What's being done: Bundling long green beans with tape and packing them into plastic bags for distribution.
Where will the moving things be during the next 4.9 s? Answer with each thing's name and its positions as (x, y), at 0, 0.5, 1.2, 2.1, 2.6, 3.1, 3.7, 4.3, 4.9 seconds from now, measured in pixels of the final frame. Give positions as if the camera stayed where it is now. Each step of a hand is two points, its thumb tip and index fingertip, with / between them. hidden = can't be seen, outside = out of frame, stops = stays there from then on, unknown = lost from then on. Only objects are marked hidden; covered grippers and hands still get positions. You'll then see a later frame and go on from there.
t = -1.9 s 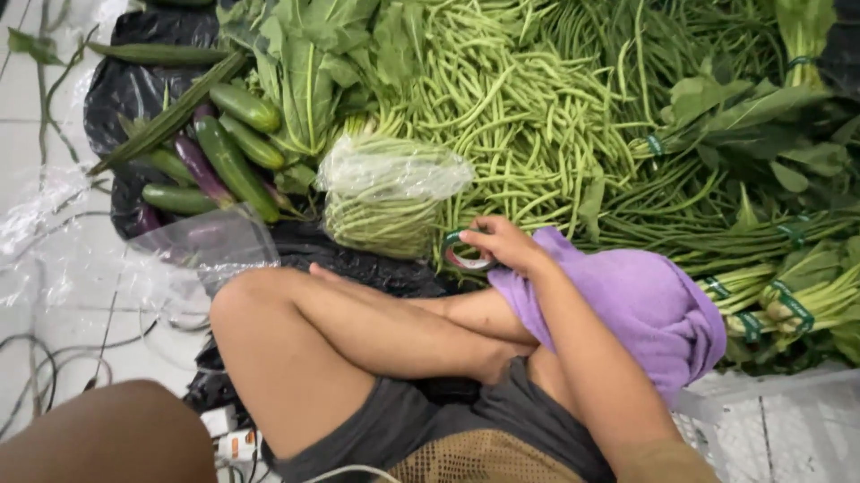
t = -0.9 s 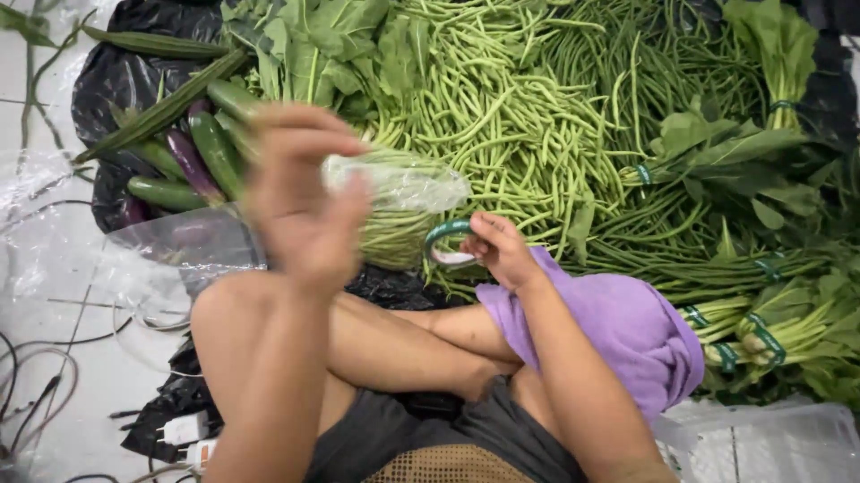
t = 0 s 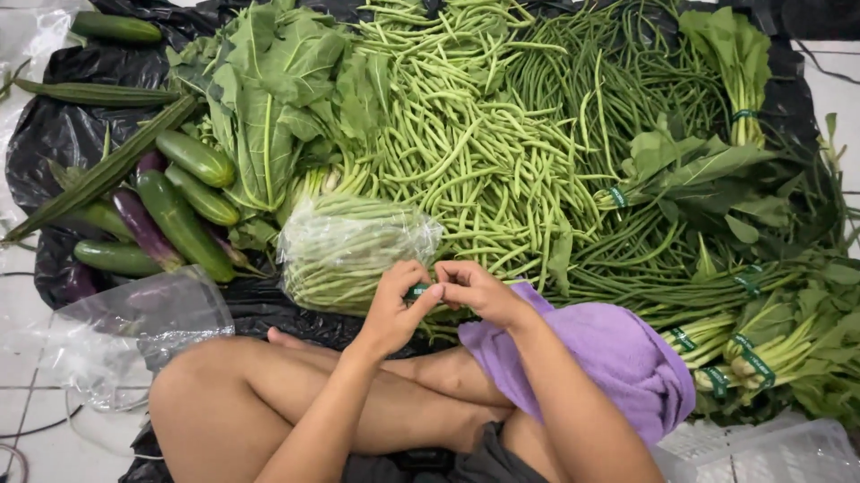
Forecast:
green tape roll: (427, 294) (435, 288) (458, 313) (447, 315) (455, 302) (404, 269) (406, 271) stops
left hand: (440, 282)/(424, 304) (439, 282)/(445, 262) (443, 298)/(450, 292) (445, 295)/(437, 298) (450, 309)/(445, 330) (436, 284)/(417, 300) (439, 289)/(422, 292) (442, 295)/(423, 288) (443, 287)/(427, 288)
right hand: (433, 290)/(446, 296) (438, 270)/(455, 284) (437, 260)/(443, 269) (434, 262)/(440, 269) (464, 238)/(457, 254) (430, 271)/(422, 248) (435, 266)/(434, 258) (442, 256)/(438, 265) (449, 257)/(446, 271)

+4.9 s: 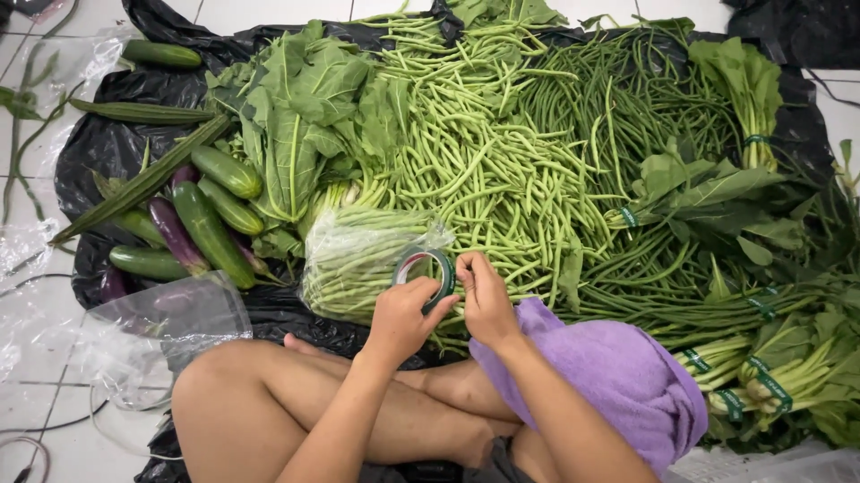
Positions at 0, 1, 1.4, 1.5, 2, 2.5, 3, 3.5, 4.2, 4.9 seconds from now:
green tape roll: (425, 279) (394, 283) (397, 286) (398, 288) (405, 287) (416, 290) (422, 293) (428, 298) (435, 305) (440, 313)
left hand: (455, 294)/(440, 295) (425, 292)/(411, 297) (426, 293)/(416, 296) (427, 293)/(416, 298) (436, 294)/(418, 302) (444, 291)/(424, 311) (441, 297)/(432, 300) (442, 295)/(434, 314) (443, 307)/(436, 293) (457, 341)/(439, 293)
right hand: (462, 265)/(458, 278) (427, 269)/(423, 266) (435, 266)/(429, 271) (435, 265)/(428, 272) (440, 264)/(435, 271) (445, 267)/(440, 277) (444, 277)/(446, 281) (456, 273)/(453, 281) (447, 278)/(448, 291) (448, 279)/(450, 286)

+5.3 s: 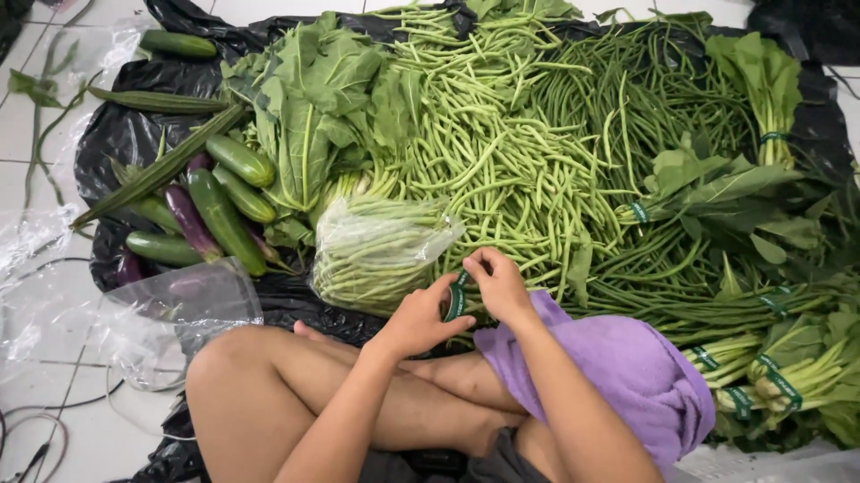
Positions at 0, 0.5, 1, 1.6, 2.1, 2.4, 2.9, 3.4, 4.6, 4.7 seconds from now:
green tape roll: (453, 303) (447, 299) (444, 292) (441, 305) (438, 311) (436, 324) (368, 303) (399, 326) (415, 326) (412, 326)
left hand: (469, 322)/(455, 280) (466, 305)/(451, 285) (463, 301)/(449, 279) (459, 307)/(451, 289) (458, 309)/(447, 292) (466, 327)/(461, 293) (376, 296)/(359, 240) (424, 320)/(408, 263) (440, 323)/(431, 278) (437, 325)/(427, 279)
right hand: (467, 261)/(467, 272) (465, 262)/(466, 274) (463, 262)/(464, 274) (483, 249)/(481, 262) (477, 250)/(481, 256) (470, 252)/(472, 256) (464, 328)/(467, 327) (518, 330)/(522, 309) (551, 293)/(553, 287) (548, 289)/(554, 288)

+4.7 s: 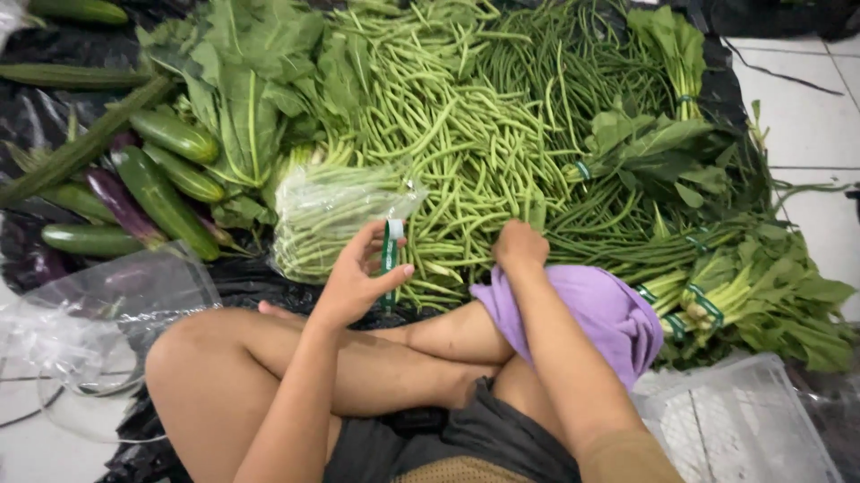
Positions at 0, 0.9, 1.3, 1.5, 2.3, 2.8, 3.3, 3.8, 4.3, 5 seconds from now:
green tape roll: (388, 276) (396, 275) (404, 275) (406, 274) (413, 277) (415, 280) (415, 281) (416, 279) (418, 282) (419, 268)
small scissors with dark handles: hidden (537, 240) (570, 219) (542, 211) (552, 187) (588, 203) (538, 203) (458, 235) (467, 223) (478, 225)
loose green leaf: (533, 212) (562, 211) (602, 197) (558, 182) (536, 184) (522, 185) stops
left hand: (414, 271)/(399, 231) (421, 278)/(411, 234) (429, 276)/(420, 236) (434, 277)/(426, 238) (440, 289)/(435, 246) (439, 290)/(437, 248) (440, 288)/(435, 250) (438, 286)/(434, 252) (442, 293)/(441, 252) (440, 282)/(442, 244)
right hand: (508, 243)/(513, 243) (527, 250)/(541, 250) (562, 230)/(576, 218) (528, 220)/(541, 212) (539, 194)/(538, 165) (620, 187)/(571, 150) (511, 209)/(516, 182) (430, 257)/(426, 222) (441, 234)/(443, 211) (455, 224)/(459, 210)

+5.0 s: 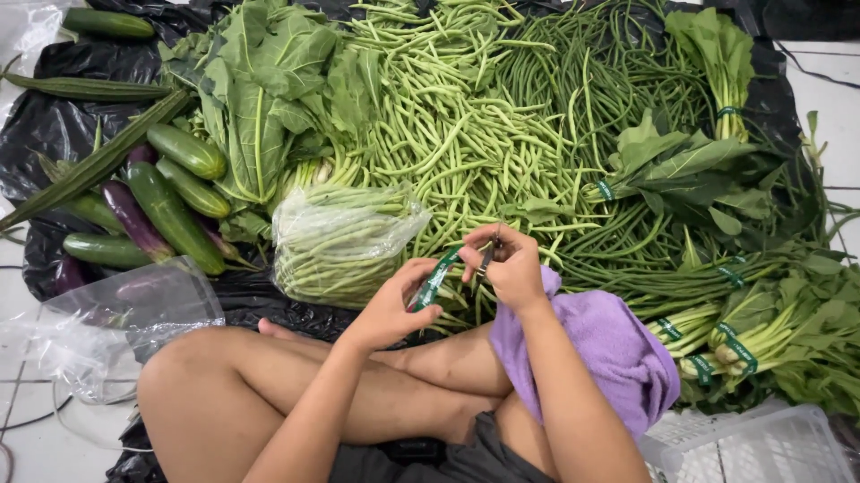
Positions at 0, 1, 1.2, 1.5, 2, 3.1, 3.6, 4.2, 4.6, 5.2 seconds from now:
green tape roll: (422, 298) (438, 288) (444, 282) (436, 280) (441, 298) (424, 299) (415, 295) (410, 295) (413, 293) (424, 293)
small scissors with dark handles: (488, 254) (496, 246) (496, 242) (482, 247) (478, 254) (487, 284) (521, 248) (487, 246) stops
left hand: (442, 316)/(448, 272) (434, 279)/(452, 297) (438, 285)/(450, 288) (442, 296)/(441, 297) (457, 310)/(441, 268) (442, 318)/(437, 264) (435, 308)/(427, 252) (429, 303)/(424, 257) (433, 303)/(424, 254) (443, 303)/(439, 256)
right hand: (462, 252)/(468, 236) (469, 245)/(480, 232) (465, 245)/(477, 232) (455, 249)/(465, 237) (457, 254)/(464, 241) (468, 299)/(468, 275) (502, 250)/(510, 226) (462, 260)/(476, 252) (476, 278)/(490, 251) (487, 269)/(484, 238)

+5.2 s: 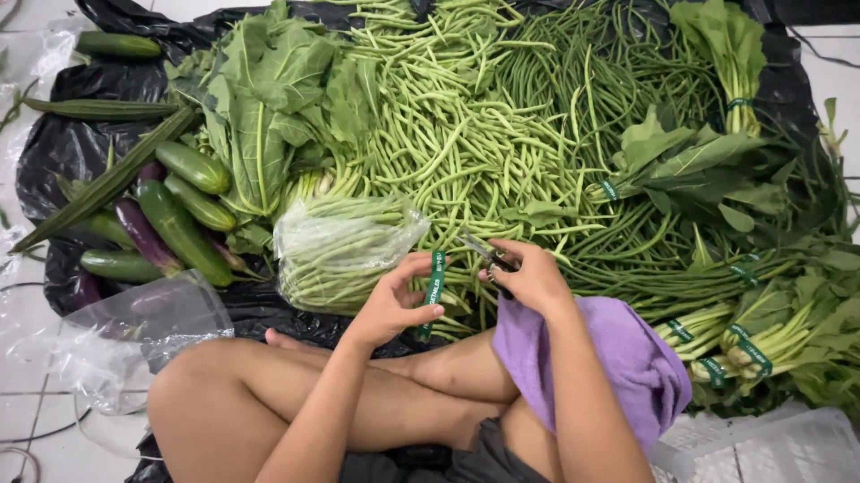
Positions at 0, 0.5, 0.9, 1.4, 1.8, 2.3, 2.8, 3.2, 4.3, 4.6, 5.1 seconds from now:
green tape roll: (429, 302) (429, 304) (431, 314) (429, 311) (432, 314) (432, 317) (426, 312) (428, 312) (422, 329) (421, 332) (418, 344)
small scissors with dark handles: (492, 259) (502, 299) (504, 301) (497, 302) (491, 308) (488, 308) (499, 290) (509, 280) hidden hidden hidden
short piece of green tape: hidden hidden hidden hidden hidden hidden (438, 266) (440, 269) (445, 277) (442, 282) (440, 291)
left hand: (447, 311)/(443, 264) (446, 318)/(444, 272) (446, 327)/(449, 278) (446, 323)/(445, 273) (448, 327)/(448, 276) (449, 329)/(450, 279) (444, 320)/(441, 266) (444, 320)/(442, 273) (440, 339)/(442, 278) (440, 343)/(437, 282) (441, 355)/(437, 289)
right hand: (493, 277)/(490, 245) (498, 314)/(491, 298) (497, 317)/(490, 306) (492, 320)/(490, 310) (485, 327)/(483, 310) (483, 331)/(481, 312) (497, 312)/(498, 295) (500, 295)/(502, 282) (485, 303)/(473, 311) (481, 301)/(480, 302) (488, 301)/(488, 303)

